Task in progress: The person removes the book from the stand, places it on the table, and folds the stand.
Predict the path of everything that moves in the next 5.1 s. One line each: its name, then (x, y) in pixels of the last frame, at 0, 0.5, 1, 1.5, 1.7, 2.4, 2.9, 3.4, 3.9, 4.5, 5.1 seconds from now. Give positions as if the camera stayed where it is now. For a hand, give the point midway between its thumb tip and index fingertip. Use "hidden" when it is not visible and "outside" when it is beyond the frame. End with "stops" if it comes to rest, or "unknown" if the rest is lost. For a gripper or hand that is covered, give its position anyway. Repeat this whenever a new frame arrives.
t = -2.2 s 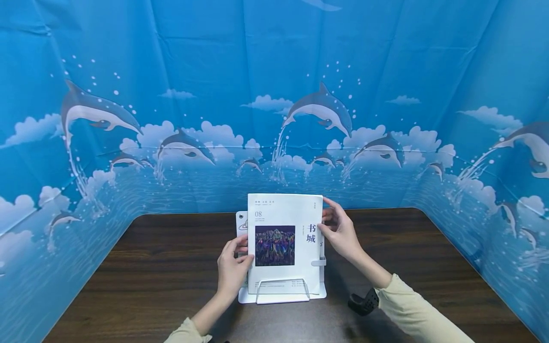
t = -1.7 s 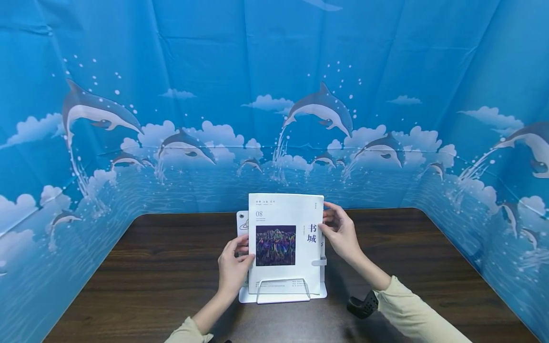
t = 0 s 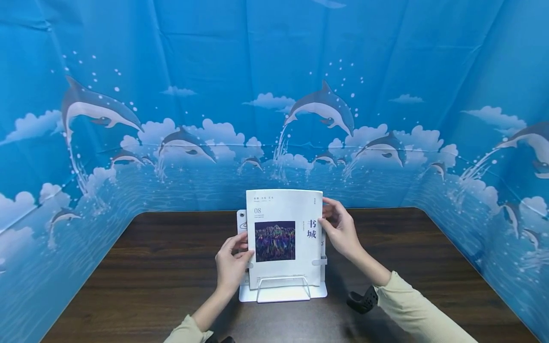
white book with dark cover picture: (285, 238) (285, 237) (285, 227) (285, 221) (286, 217) (290, 209) (299, 216) (318, 232) (338, 254) (361, 271) (373, 279)
left hand: (243, 242) (244, 241) (243, 231) (243, 224) (242, 221) (246, 214) (255, 219) (272, 235) (292, 253) (315, 267) (329, 279)
right hand: (314, 209) (314, 209) (314, 199) (316, 192) (317, 189) (324, 179) (335, 181) (352, 197) (369, 213) (390, 229) (395, 237)

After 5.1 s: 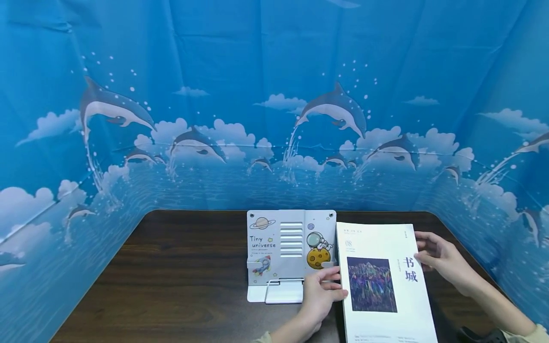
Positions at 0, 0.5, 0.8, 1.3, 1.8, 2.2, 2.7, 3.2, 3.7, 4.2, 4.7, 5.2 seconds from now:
white book with dark cover picture: (384, 284) (390, 288) (391, 290) (392, 291) (391, 291) (390, 292) (390, 295) stops
left hand: (339, 282) (344, 287) (346, 290) (347, 293) (347, 295) (347, 295) (348, 298) (348, 301) (347, 301) (346, 301) (347, 301) (340, 284)
right hand: (407, 241) (409, 246) (408, 252) (406, 255) (404, 255) (403, 258) (402, 263) (401, 264) (401, 265) (401, 267) (402, 264) (398, 253)

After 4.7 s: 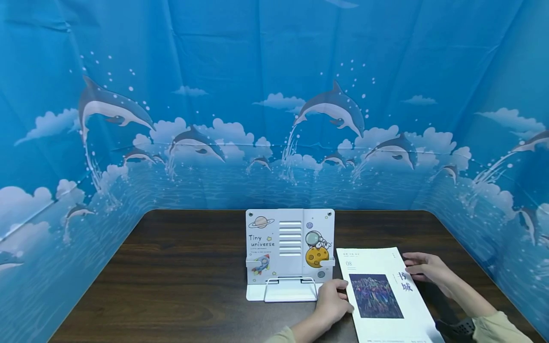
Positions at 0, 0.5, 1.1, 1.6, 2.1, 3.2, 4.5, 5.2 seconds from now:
left hand: (346, 299) (339, 282) (293, 256) (256, 236) (230, 223) (242, 238) (240, 240) (239, 247)
right hand: (400, 262) (396, 251) (375, 245) (357, 237) (339, 235) (326, 237) (324, 234) (321, 228)

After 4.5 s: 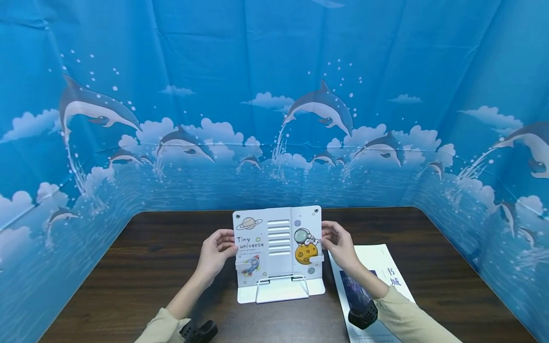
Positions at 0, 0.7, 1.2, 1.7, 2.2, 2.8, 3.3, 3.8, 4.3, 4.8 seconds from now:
left hand: (230, 241) (230, 247) (232, 252) (234, 258) (234, 256) (225, 228) (227, 228) (229, 229) (228, 231) (228, 236)
right hand: (314, 232) (311, 227) (310, 223) (306, 220) (308, 222) (305, 264) (291, 280) (287, 278) stops

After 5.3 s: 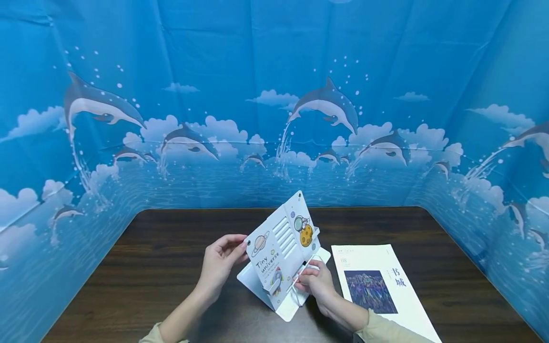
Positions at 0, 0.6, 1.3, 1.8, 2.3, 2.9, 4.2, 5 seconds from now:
left hand: (240, 243) (250, 252) (264, 259) (269, 259) (270, 259) (260, 259) (264, 273) (265, 276)
right hand: (297, 271) (299, 267) (301, 261) (302, 258) (302, 258) (305, 243) (269, 253) (269, 253)

